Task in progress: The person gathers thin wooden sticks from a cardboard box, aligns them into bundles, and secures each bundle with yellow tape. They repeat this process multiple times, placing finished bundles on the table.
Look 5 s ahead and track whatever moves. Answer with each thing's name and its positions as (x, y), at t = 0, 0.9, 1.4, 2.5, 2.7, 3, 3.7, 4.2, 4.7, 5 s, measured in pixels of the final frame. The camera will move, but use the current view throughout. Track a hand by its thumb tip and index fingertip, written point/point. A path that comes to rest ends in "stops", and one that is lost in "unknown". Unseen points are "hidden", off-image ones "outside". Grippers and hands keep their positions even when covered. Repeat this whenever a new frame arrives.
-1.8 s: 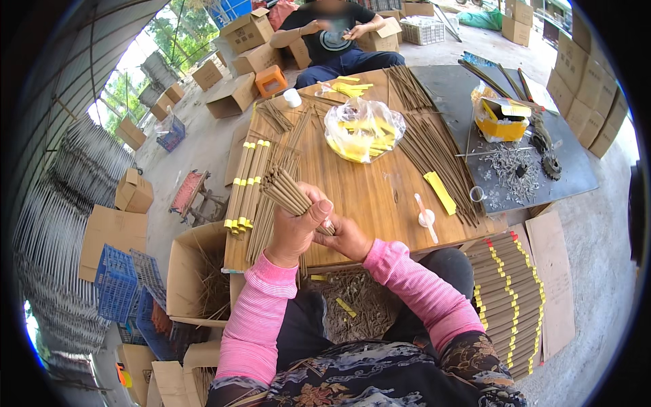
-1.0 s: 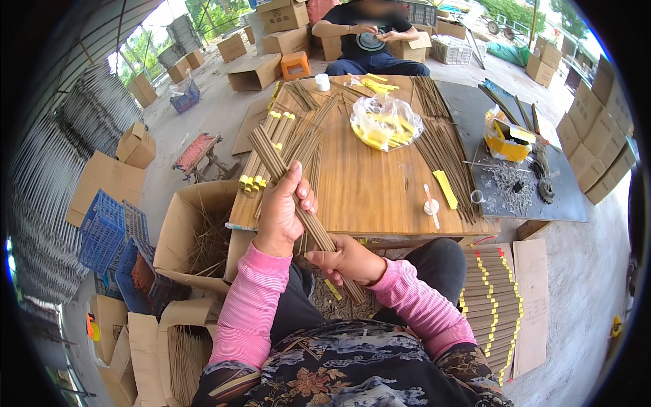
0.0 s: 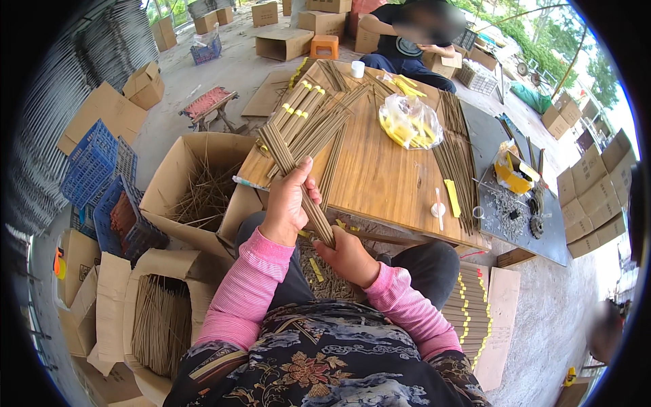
bundle of thin brown sticks: (304, 198) (291, 217) (293, 211) (277, 204) (265, 199) (243, 196) (266, 179) (271, 181) (273, 183) (276, 183)
left hand: (307, 159)/(306, 171) (254, 147)/(261, 162) (295, 179)/(295, 197) (274, 177)/(277, 195) (249, 167)/(254, 189) (225, 166)/(232, 186) (256, 156)/(263, 170) (262, 156)/(271, 171) stops
right hand: (316, 245)/(329, 243) (305, 264)/(318, 270) (299, 255)/(315, 262) (294, 259)/(308, 264) (297, 259)/(304, 261) (324, 260)/(328, 261) (341, 182)/(348, 188) (350, 179)/(363, 184) (355, 183)/(365, 186) (359, 184)/(369, 189)

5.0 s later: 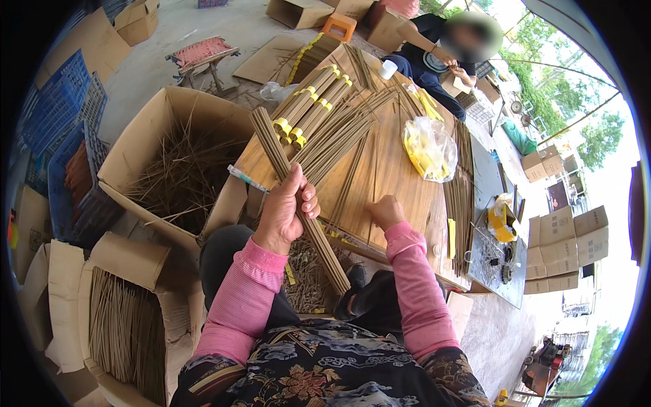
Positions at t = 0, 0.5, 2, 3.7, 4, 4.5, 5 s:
bundle of thin brown sticks: (301, 200) (309, 206) (419, 174) (358, 252) (352, 243) (347, 239) (278, 187)
single thin brown stick: (374, 177) (317, 183) hidden hidden hidden hidden hidden
left hand: (292, 162)/(299, 186) (306, 169)/(314, 188) (434, 204)/(421, 204) (385, 213)/(373, 228) (377, 207)/(365, 225) (361, 206)/(359, 220) (270, 136)/(272, 156)
right hand: (371, 205)/(377, 211) (339, 238)/(344, 236) (403, 252)/(415, 234) (346, 296)/(351, 295) (341, 286)/(350, 287) (337, 295)/(345, 296) (343, 281)/(348, 278)

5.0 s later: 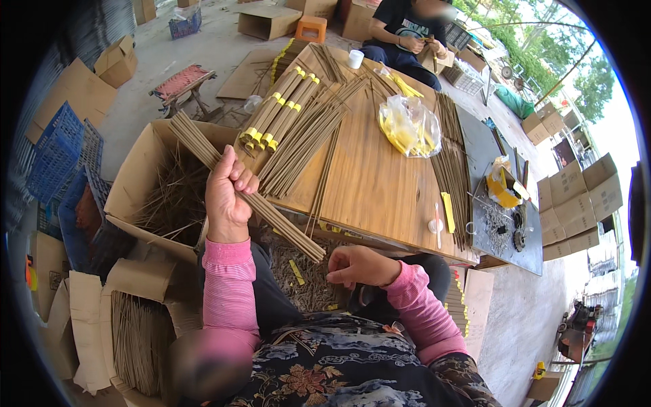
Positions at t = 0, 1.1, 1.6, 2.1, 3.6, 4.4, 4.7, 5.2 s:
bundle of thin brown sticks: (245, 189) (267, 188) (269, 189) (277, 192) (274, 196) (280, 198) (250, 189) (261, 192)
single thin brown stick: hidden (337, 171) (341, 167) (280, 154) hidden hidden hidden hidden
left hand: (229, 147)/(234, 163) (259, 155)/(265, 175) (261, 155)/(271, 171) (268, 159)/(289, 171) (265, 159)/(268, 170) (272, 159)/(276, 175) (238, 153)/(244, 172) (246, 154)/(255, 173)
right hand: (327, 269)/(334, 266) (337, 182)/(348, 186) (345, 186)/(352, 187) (317, 207)/(315, 194) (290, 250)/(301, 253) (288, 251)/(303, 258) (308, 209)/(313, 217) (332, 189)/(341, 191)

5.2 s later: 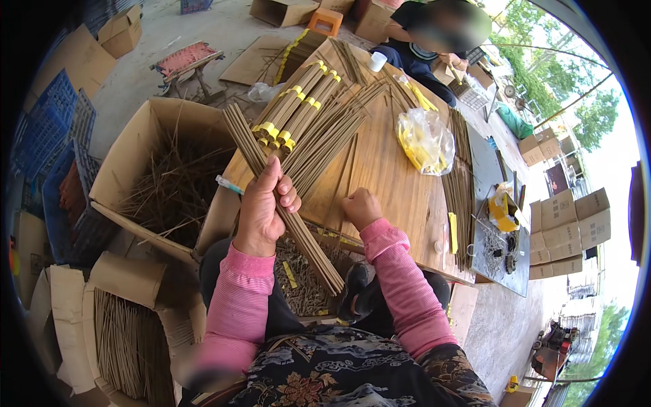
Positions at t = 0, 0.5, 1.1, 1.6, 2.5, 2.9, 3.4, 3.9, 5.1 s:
bundle of thin brown sticks: (282, 201) (293, 207) (293, 208) (290, 205) (288, 206) (286, 205) (264, 200) (274, 198) (288, 206)
single thin brown stick: (350, 177) (329, 157) hidden hidden hidden hidden hidden hidden hidden
left hand: (269, 156)/(276, 178) (285, 161)/(295, 180) (286, 163)/(302, 184) (295, 171)/(294, 181) (282, 160)/(283, 187) (283, 161)/(286, 179) (253, 155)/(253, 181) (265, 157)/(271, 175) (276, 162)/(284, 183)
right hand: (345, 198)/(354, 201) (353, 208)/(357, 205) (310, 230)/(309, 214) (308, 240)/(310, 217) (297, 263)/(310, 262) (305, 255)/(321, 252) (311, 275)/(320, 269) (334, 197)/(345, 202) (304, 227)/(304, 210)

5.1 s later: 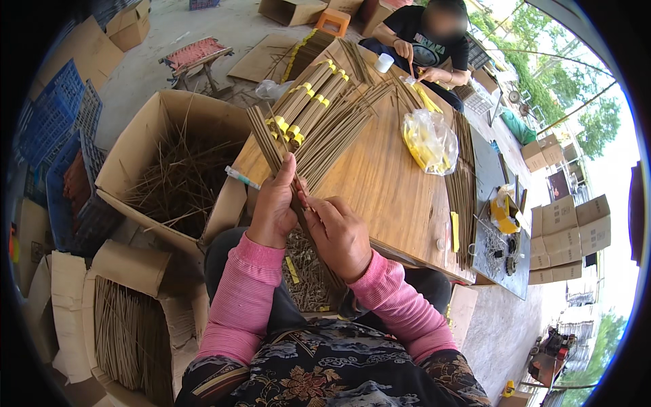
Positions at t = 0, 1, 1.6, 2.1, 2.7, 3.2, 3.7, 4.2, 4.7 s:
bundle of thin brown sticks: (296, 196) (295, 197) (296, 197) (285, 197) (289, 189) (284, 208) (308, 243) (322, 263) (346, 266)
left hand: (286, 154)/(292, 175) (293, 156)/(297, 169) (293, 153)/(294, 171) (270, 146)/(277, 164) (292, 159)/(293, 181) (258, 150)/(268, 168) (329, 221)/(328, 246) (314, 193)/(322, 226) (356, 219)/(354, 248)
right hand: (311, 216)/(312, 200) (310, 229)/(306, 210) (300, 252)/(309, 259) (303, 247)/(316, 243) (300, 244)/(314, 239) (306, 270)/(317, 268) (325, 295)/(337, 287) (338, 314)/(345, 304) (345, 331)/(350, 326)

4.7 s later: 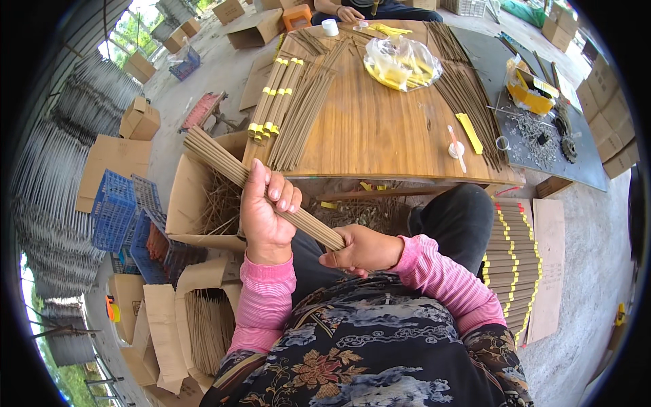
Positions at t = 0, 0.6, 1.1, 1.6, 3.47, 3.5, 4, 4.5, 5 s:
bundle of thin brown sticks: (277, 199) (266, 202) (276, 196) (276, 193) (271, 194) (271, 194) (276, 193) (278, 193) (263, 198)
left hand: (250, 163)/(264, 183) (218, 158)/(232, 175) (258, 168)/(273, 186) (268, 161)/(278, 189) (272, 173)/(284, 186) (272, 173)/(285, 186) (275, 170)/(290, 188) (274, 170)/(290, 186) (238, 167)/(255, 185)
right hand: (322, 262)/(335, 259) (337, 240)/(346, 231) (321, 261)/(336, 259) (321, 253)/(333, 235) (322, 234)/(335, 219) (322, 234)/(335, 219) (323, 235)/(333, 223) (322, 235)/(330, 228) (332, 236)/(334, 229)

